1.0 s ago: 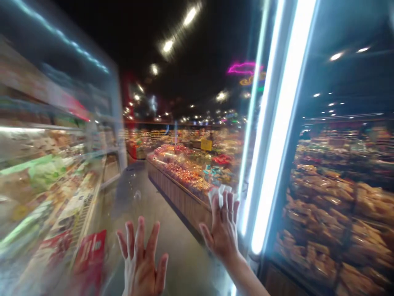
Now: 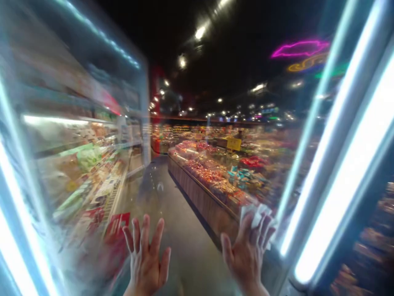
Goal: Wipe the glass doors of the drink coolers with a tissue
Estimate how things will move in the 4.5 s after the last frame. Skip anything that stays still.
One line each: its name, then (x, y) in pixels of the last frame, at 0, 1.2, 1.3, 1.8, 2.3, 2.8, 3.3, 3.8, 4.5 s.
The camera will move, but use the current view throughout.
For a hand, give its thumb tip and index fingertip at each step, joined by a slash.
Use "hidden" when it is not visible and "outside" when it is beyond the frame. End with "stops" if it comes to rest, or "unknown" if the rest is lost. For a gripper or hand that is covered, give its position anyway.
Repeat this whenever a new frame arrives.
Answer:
white tissue: (257, 220) (124, 239) (130, 225) (177, 231) (230, 238) (249, 255) (246, 223) (172, 197) (92, 145)
left hand: (160, 242)/(160, 224) (89, 245)/(79, 228) (90, 245)/(80, 227) (126, 247)/(118, 231) (168, 251)/(168, 235) (177, 251)/(182, 236) (161, 245)/(159, 231) (111, 245)/(103, 230) (89, 234)/(72, 218)
right hand: (223, 231)/(248, 213) (108, 252)/(109, 231) (111, 246)/(113, 225) (159, 251)/(163, 233) (206, 249)/(221, 233) (224, 251)/(246, 237) (213, 232)/(238, 217) (148, 223)/(152, 202) (81, 185)/(72, 154)

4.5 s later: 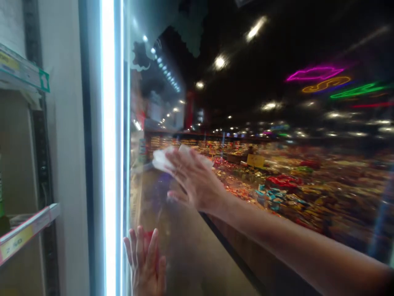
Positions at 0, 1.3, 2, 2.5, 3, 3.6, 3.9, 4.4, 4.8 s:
white tissue: (179, 160) (175, 76) (250, 64) outside (373, 31) (264, 34) (184, 86) (155, 55) (241, 61)
left hand: (157, 252)/(154, 233) (169, 172)/(167, 149) (206, 153)/(216, 126) (291, 146)/(321, 112) (284, 150)/(305, 118) (206, 152)/(214, 125) (175, 156)/(176, 130) (165, 169)/(165, 147) (178, 181)/(176, 159)
right hand: (167, 198)/(163, 168) (167, 107)/(158, 68) (236, 98)/(234, 50) (338, 62)/(359, 11) (320, 81)/(322, 29) (233, 83)/(222, 46) (181, 112)/(164, 77) (143, 114)/(134, 79) (204, 125)/(201, 80)

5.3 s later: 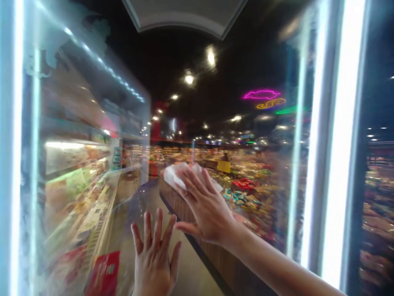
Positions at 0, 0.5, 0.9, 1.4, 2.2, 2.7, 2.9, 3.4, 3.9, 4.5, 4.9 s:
white tissue: (188, 178) (246, 204) (270, 227) (214, 261) (124, 280) (148, 281) (189, 233) (254, 256) (289, 250) (240, 194) (188, 186)
left hand: (173, 239)/(171, 217) (166, 237)/(162, 217) (164, 252)/(162, 232) (137, 270)/(137, 250) (98, 295)/(95, 274) (107, 279)/(103, 256) (129, 272)/(128, 248) (206, 267)/(210, 240) (228, 251)/(239, 228) (162, 218)/(167, 196) (118, 221)/(116, 199)
right hand: (180, 213)/(183, 167) (215, 234)/(229, 201) (229, 253)/(243, 224) (191, 277)/(206, 250) (111, 290)/(110, 265) (130, 292)/(143, 260) (158, 268)/(177, 239) (228, 271)/(250, 245) (258, 257)/(285, 234) (206, 233)/(224, 200) (156, 231)/(167, 194)

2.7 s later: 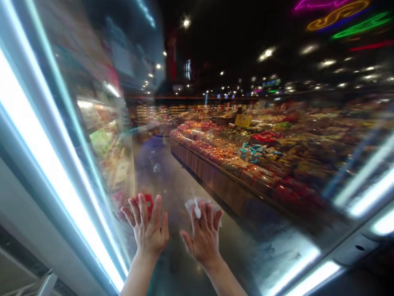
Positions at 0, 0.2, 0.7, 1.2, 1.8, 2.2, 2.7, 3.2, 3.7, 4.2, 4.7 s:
white tissue: (202, 211) (242, 176) (308, 191) (351, 185) (314, 134) (244, 129) (161, 151) (121, 137) (226, 127) (279, 178) (301, 148)
left hand: (162, 211)/(160, 197) (180, 207)/(181, 190) (253, 201)/(268, 181) (276, 189)/(307, 168) (211, 165)/(226, 140) (164, 170)/(165, 148) (146, 184)/(140, 166) (146, 204)/(139, 194) (172, 199)/(173, 184) (226, 190)/(241, 173) (241, 175)/(262, 154)
right hand: (185, 218)/(196, 198) (209, 203)/(231, 181) (274, 203)/(308, 183) (307, 192)/(353, 172) (259, 175)/(289, 142) (207, 176)/(220, 139) (152, 184)/(145, 141) (115, 181)/(99, 135) (196, 186)/(200, 147) (266, 202)/(270, 169) (284, 179)/(284, 144)

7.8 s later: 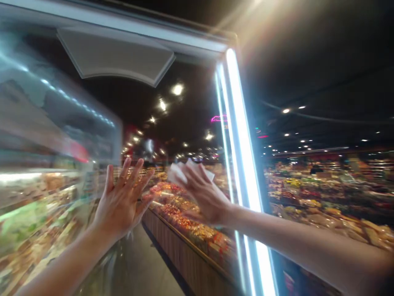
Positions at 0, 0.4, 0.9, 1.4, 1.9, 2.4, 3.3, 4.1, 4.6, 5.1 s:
white tissue: (189, 173) (197, 175) (159, 157) (125, 137) (72, 209) (63, 180) (147, 264) outside (239, 211) (229, 280)
left hand: (149, 195)/(154, 171) (164, 189)/(170, 165) (124, 180)/(124, 156) (75, 191)/(73, 164) (34, 207)/(31, 176) (27, 221)/(18, 191) outside/(95, 295) outside outside/(187, 271) outside
right hand: (185, 203)/(181, 165) (193, 201)/(187, 163) (151, 188)/(144, 148) (111, 175)/(107, 135) (57, 261)/(46, 211) (31, 247)/(37, 189) outside/(131, 268) outside (217, 254)/(234, 222) outside/(223, 286)

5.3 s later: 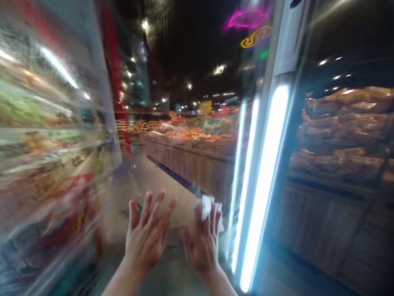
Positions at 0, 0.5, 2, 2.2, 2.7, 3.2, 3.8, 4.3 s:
white tissue: (211, 211) (197, 224) (124, 240) (122, 212) (125, 214) (110, 241) (35, 152) (48, 158)
left hand: (171, 222)/(175, 203) (158, 230)/(163, 212) (90, 252)/(80, 239) (89, 257)/(74, 244) (92, 260)/(72, 249) (89, 259)/(69, 249) (95, 257)/(72, 247) (93, 253)/(68, 243)
right hand: (187, 227)/(199, 207) (173, 232)/(184, 213) (111, 257)/(105, 238) (104, 244)/(101, 220) (107, 259)/(106, 230) (106, 272)/(93, 238) (34, 220)/(21, 172) (47, 228)/(33, 181)

